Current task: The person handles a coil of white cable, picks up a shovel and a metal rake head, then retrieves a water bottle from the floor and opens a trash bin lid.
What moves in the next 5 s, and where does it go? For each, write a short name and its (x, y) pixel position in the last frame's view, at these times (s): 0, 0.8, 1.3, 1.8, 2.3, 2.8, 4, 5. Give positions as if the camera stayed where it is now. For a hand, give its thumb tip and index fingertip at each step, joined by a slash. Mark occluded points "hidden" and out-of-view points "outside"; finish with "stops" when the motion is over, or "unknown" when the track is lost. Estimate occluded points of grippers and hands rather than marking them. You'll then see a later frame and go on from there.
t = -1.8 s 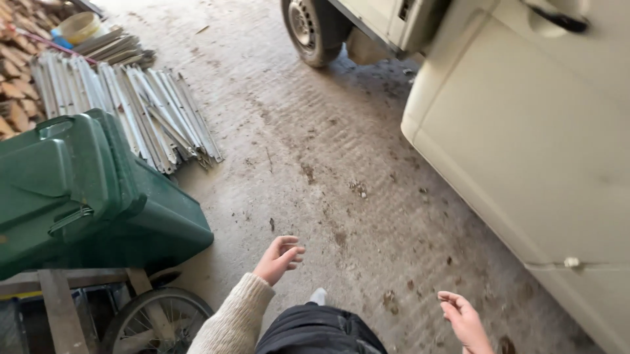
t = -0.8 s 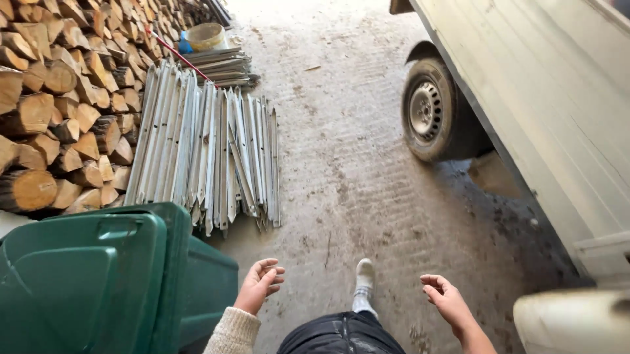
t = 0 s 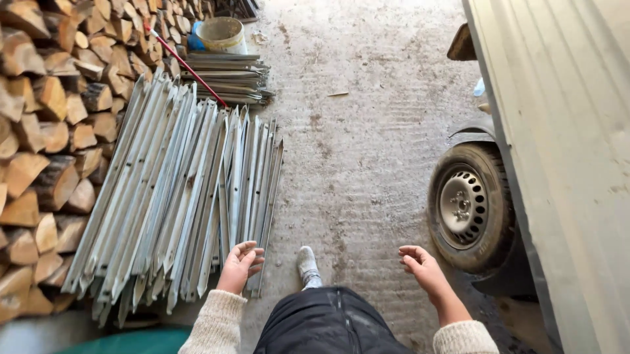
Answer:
left hand: (251, 252)/(255, 246) (296, 51)/(297, 53) outside outside outside outside outside outside
right hand: (406, 260)/(401, 252) (421, 91)/(416, 92) (408, 10)/(406, 12) outside outside outside outside (488, 21)/(488, 28)

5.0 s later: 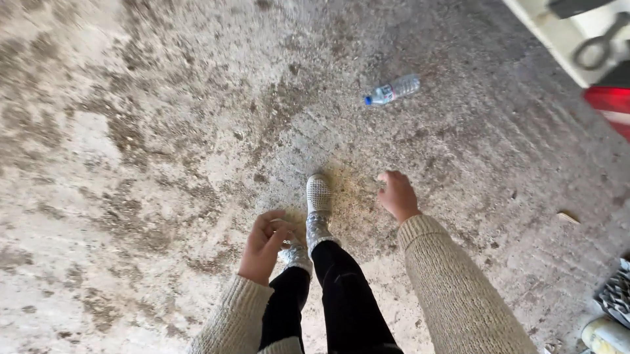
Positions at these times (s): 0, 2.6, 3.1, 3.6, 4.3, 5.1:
small clear plastic water bottle with blue cap: (394, 90) outside outside outside outside outside
right hand: (381, 191)/(382, 178) outside outside outside outside outside

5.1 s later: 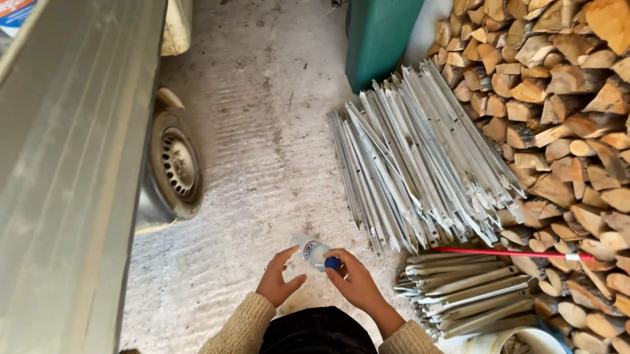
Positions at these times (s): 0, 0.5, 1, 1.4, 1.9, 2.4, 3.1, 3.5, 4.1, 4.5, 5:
small clear plastic water bottle with blue cap: (315, 254) (328, 152) (324, 81) (328, 29) (299, 7) outside outside outside hidden hidden hidden
left hand: (306, 275)/(298, 247) (328, 168)/(324, 148) (328, 99)/(322, 81) (331, 51)/(326, 32) (305, 7)/(292, 1) outside outside outside outside outside outside
right hand: (327, 270)/(325, 259) (337, 145)/(337, 145) (335, 65)/(333, 70) (338, 11)/(336, 18) outside outside outside outside outside outside outside

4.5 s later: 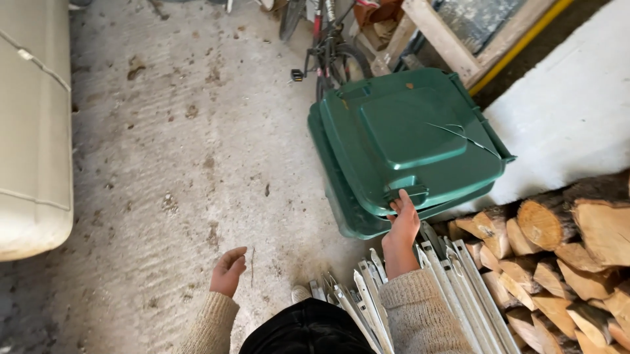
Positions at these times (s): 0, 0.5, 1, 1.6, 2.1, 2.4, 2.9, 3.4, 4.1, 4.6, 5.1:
green wheelie bin lid: (411, 135) (389, 144) (389, 144) hidden hidden hidden hidden hidden hidden hidden hidden
left hand: (242, 258)/(246, 250) (218, 287)/(218, 279) outside outside outside outside outside outside unknown
right hand: (403, 195)/(400, 194) (329, 217)/(331, 214) (194, 304)/(211, 322) outside outside outside outside outside unknown

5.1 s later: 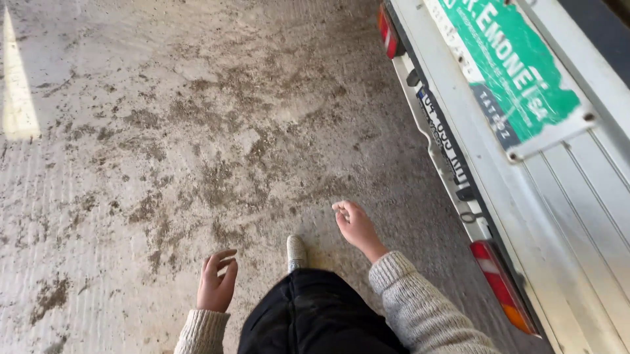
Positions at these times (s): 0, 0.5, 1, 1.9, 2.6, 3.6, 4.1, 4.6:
left hand: (234, 262)/(236, 253) (212, 120)/(216, 115) (188, 14)/(194, 13) outside outside outside outside outside
right hand: (337, 213)/(333, 208) (310, 103)/(310, 101) (280, 22)/(282, 26) outside outside outside outside outside

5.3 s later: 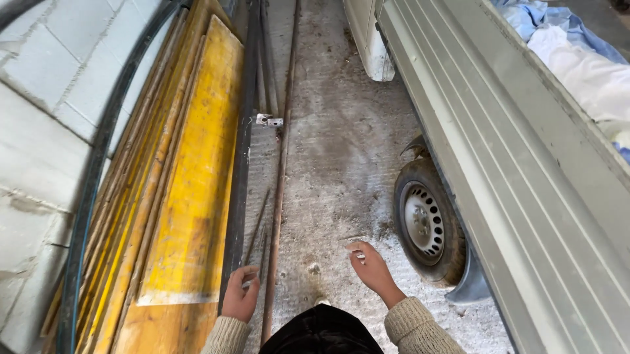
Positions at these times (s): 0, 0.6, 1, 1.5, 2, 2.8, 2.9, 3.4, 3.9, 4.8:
left hand: (255, 277)/(258, 269) (293, 192)/(295, 186) (281, 128)/(282, 124) (289, 86)/(292, 84) (295, 45)/(295, 44) outside outside outside outside outside
right hand: (351, 252)/(347, 249) (374, 192)/(370, 189) (358, 122)/(355, 124) (354, 83)/(352, 84) (355, 27)/(353, 31) outside outside outside outside outside

